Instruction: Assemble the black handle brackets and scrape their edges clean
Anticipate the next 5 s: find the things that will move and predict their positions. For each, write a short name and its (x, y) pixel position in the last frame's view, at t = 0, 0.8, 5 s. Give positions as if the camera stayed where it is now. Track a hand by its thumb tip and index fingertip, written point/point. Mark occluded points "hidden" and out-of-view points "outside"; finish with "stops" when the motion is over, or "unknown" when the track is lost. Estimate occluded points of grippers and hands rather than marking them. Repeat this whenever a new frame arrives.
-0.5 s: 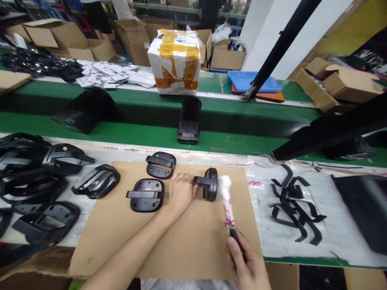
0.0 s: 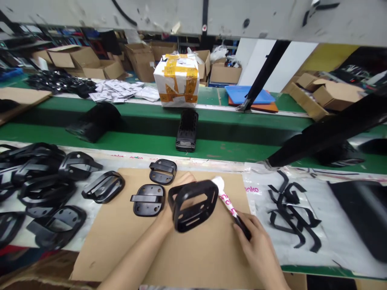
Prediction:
black handle bracket: (193, 205) (204, 212) hidden
left hand: (199, 183)/(195, 194) (194, 187)/(193, 193) (30, 214)/(39, 204)
right hand: (238, 222)/(234, 212) (213, 193)/(205, 181) unknown

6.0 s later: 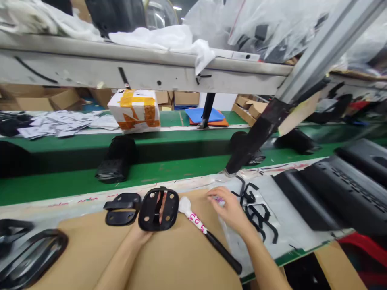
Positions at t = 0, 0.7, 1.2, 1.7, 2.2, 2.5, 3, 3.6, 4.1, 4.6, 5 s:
black handle bracket: (158, 209) (167, 194) (172, 187) (172, 186) (173, 189) (171, 188) (172, 184) (167, 185) (177, 194) (182, 217) (186, 212)
curved black handle strip: hidden (209, 181) (172, 184) (173, 183) hidden hidden hidden hidden hidden hidden hidden
left hand: (157, 206)/(162, 197) (165, 190)/(169, 190) (165, 178)/(168, 182) (166, 179)/(167, 184) (167, 175)/(171, 185) (164, 173)/(169, 182) (163, 175)/(166, 185) (162, 180)/(164, 186) (168, 181)/(172, 189) (177, 198)/(180, 206) (181, 198)/(177, 208)
right hand: (211, 197)/(207, 198) (216, 179)/(217, 180) (180, 200)/(172, 199) (178, 199)/(171, 196) (184, 194)/(179, 193) (187, 188)/(182, 187) (186, 191)/(184, 194) (185, 192)/(182, 194) (184, 185)/(184, 178) (182, 198)/(184, 205) (184, 195)/(186, 200)

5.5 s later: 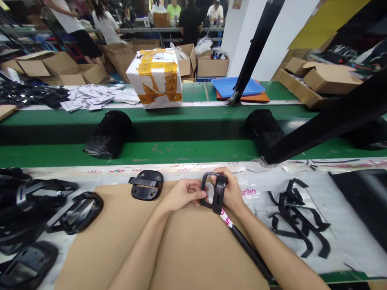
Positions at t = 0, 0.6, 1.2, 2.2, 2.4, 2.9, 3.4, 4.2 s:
black handle bracket: (215, 192) (214, 193) (207, 202) (206, 205) (207, 204) (210, 205) (221, 197) (193, 175)
left hand: (207, 194)/(207, 194) (207, 193)/(207, 192) (202, 182)/(206, 184) (200, 177)/(200, 190) (200, 179)/(200, 191) (201, 181)/(204, 194) (211, 203)/(207, 204) (190, 185)/(191, 181)
right hand: (211, 177)/(212, 176) (212, 178)/(213, 176) (209, 186)/(206, 184) (208, 190)/(206, 187) (209, 190)/(207, 187) (215, 189)/(212, 186) (222, 180)/(219, 177) (211, 181)/(212, 169)

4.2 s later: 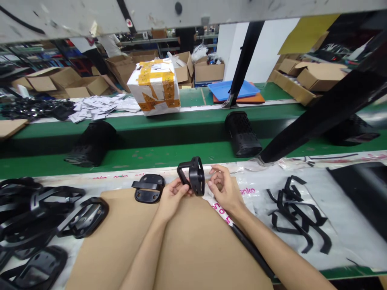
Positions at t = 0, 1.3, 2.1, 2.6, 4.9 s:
black handle bracket: (192, 176) (193, 172) (212, 187) (214, 185) (199, 188)
left hand: (189, 186)/(190, 183) (193, 183)/(191, 177) (200, 194)/(202, 191) (204, 196)/(203, 192) (186, 188)/(187, 188)
right hand: (209, 181)/(209, 170) (209, 180)/(206, 171) (209, 174)/(205, 184) (210, 174)/(210, 186) unknown

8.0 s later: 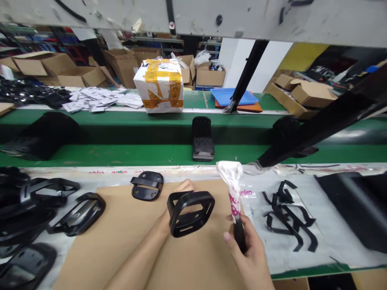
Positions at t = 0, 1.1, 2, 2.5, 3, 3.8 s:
black handle bracket: (190, 213) (207, 214) (197, 209) (203, 218) (206, 209) (203, 197)
white-wrapped hammer with black grip: (236, 209) (226, 196) (218, 207) (228, 198) (226, 193) (238, 207)
left hand: (196, 194)/(193, 203) (195, 201)/(193, 203) (194, 193)/(200, 187) (204, 200)/(203, 204) (201, 197)/(198, 206) (189, 190)/(188, 193)
right hand: (225, 230)/(227, 220) (215, 213)/(219, 202) (209, 211)/(208, 213) (217, 208)/(217, 206) (216, 197)/(219, 202) (233, 212)/(231, 206)

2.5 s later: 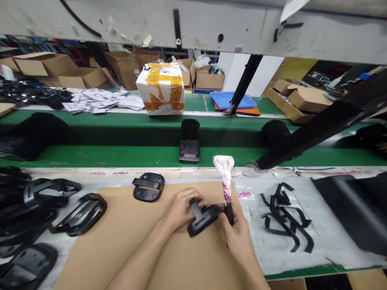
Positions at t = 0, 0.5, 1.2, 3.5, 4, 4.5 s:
black handle bracket: (204, 218) (206, 210) (203, 198) (192, 198) (191, 215) (200, 198)
white-wrapped hammer with black grip: (227, 199) (226, 194) (237, 208) (237, 222) (239, 240) hidden
left hand: (204, 201)/(203, 205) (201, 198)/(198, 207) (190, 192)/(189, 195) (190, 189)/(190, 195) (194, 192)/(191, 196) (194, 185)/(194, 186)
right hand: (218, 209)/(217, 208) (216, 198)/(219, 203) (233, 213)/(231, 208) (239, 237)/(237, 221) (211, 211)/(203, 190) (200, 182)/(195, 181)

